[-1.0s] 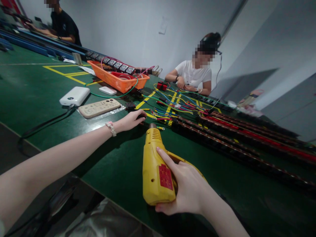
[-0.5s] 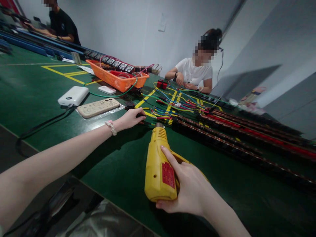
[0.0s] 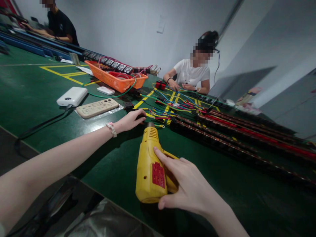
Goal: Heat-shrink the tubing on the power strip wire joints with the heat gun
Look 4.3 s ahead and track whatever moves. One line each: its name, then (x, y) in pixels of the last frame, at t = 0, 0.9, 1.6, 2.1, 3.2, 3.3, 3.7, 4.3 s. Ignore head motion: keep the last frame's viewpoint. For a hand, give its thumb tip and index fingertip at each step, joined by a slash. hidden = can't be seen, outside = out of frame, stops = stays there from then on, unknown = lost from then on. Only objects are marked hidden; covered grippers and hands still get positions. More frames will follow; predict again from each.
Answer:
yellow heat gun: (152, 167) (159, 167) (170, 166) (156, 167) (171, 164) (171, 164) (157, 168) (160, 166)
right hand: (157, 207)/(156, 149) (166, 148)/(162, 135) (177, 150)/(174, 136) (162, 155)/(163, 135) (175, 149)/(175, 135) (175, 149)/(175, 134) (161, 151)/(162, 134) (164, 149)/(164, 134)

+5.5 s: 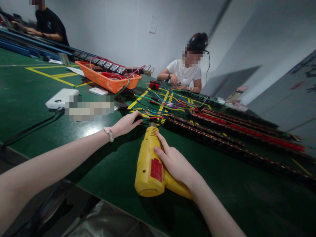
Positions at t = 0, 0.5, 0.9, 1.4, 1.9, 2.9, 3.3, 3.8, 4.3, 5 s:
yellow heat gun: (151, 163) (146, 168) (159, 159) (154, 170) (154, 170) (159, 169) (148, 167) (162, 167) (166, 168) (150, 172)
right hand: (156, 147)/(157, 132) (150, 151)/(151, 135) (163, 142)/(163, 131) (155, 154)/(156, 137) (156, 154)/(156, 136) (161, 154)/(161, 136) (151, 151)/(151, 133) (166, 151)/(163, 135) (169, 150)/(167, 136) (154, 154)/(153, 138)

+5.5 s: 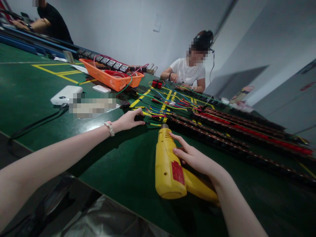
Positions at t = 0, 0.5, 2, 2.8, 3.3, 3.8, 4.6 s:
yellow heat gun: (170, 165) (167, 164) (163, 164) (151, 169) (166, 167) (157, 171) (163, 168)
right hand: (173, 148)/(171, 135) (171, 147)/(169, 134) (167, 147)/(166, 133) (155, 150)/(155, 135) (169, 149)/(168, 135) (160, 152)/(161, 137) (167, 150)/(166, 136)

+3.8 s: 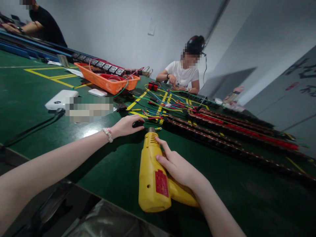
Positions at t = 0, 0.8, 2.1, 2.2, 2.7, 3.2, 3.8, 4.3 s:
yellow heat gun: (155, 172) (160, 169) (153, 174) (158, 170) (167, 161) stops
black socket module with wires: (138, 124) (136, 124) (137, 124) (136, 124) (134, 123) (126, 115) (130, 114) (130, 114)
left hand: (143, 128)/(144, 122) (142, 126)/(142, 123) (142, 126)/(142, 123) (141, 126)/(142, 123) (139, 127)/(138, 123) (131, 116)/(128, 114) (127, 110)/(128, 107) (120, 107)/(119, 104)
right hand: (156, 154)/(157, 139) (163, 151)/(162, 137) (157, 155)/(158, 138) (162, 151)/(162, 136) (172, 143)/(174, 135) stops

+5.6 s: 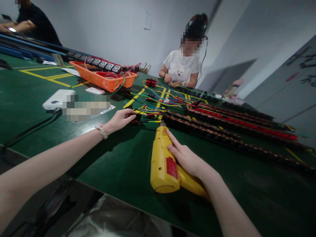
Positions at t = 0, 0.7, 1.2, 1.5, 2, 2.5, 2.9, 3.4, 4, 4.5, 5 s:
yellow heat gun: (165, 161) (157, 172) (165, 168) (169, 165) (160, 169) (160, 169) (170, 167) (155, 167) (164, 166) (167, 167) (161, 170)
black socket module with wires: (135, 118) (137, 121) (137, 121) (137, 121) (138, 121) (138, 121) (138, 121) (140, 121) (139, 123) (140, 126) (141, 126)
left hand: (136, 116)/(137, 115) (141, 126)/(143, 118) (141, 126)/(142, 116) (141, 128)/(144, 116) (143, 128)/(144, 114) (142, 127)/(143, 116) (143, 127)/(141, 119) (144, 123)/(142, 119) (140, 118)/(142, 119) (143, 124)/(145, 122) (146, 130)/(144, 123)
right hand: (168, 143)/(168, 131) (159, 153)/(160, 137) (167, 149)/(166, 134) (170, 146)/(170, 133) (160, 150)/(160, 134) (162, 150)/(162, 136) (169, 147)/(170, 135) (155, 149)/(157, 132) (163, 148)/(164, 133) (165, 149)/(165, 133) (160, 151)/(161, 134)

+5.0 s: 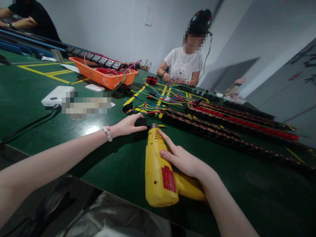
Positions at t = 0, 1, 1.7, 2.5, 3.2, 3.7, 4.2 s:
yellow heat gun: (161, 169) (171, 160) (159, 165) (161, 164) (161, 164) (168, 157) (158, 169)
left hand: (147, 128)/(144, 121) (144, 134)/(145, 121) stops
right hand: (160, 150)/(162, 132) (171, 142)/(174, 130) (159, 147)/(162, 131) (161, 145)/(163, 130) (163, 144)/(162, 129) (173, 137)/(174, 129) (159, 148)/(161, 134)

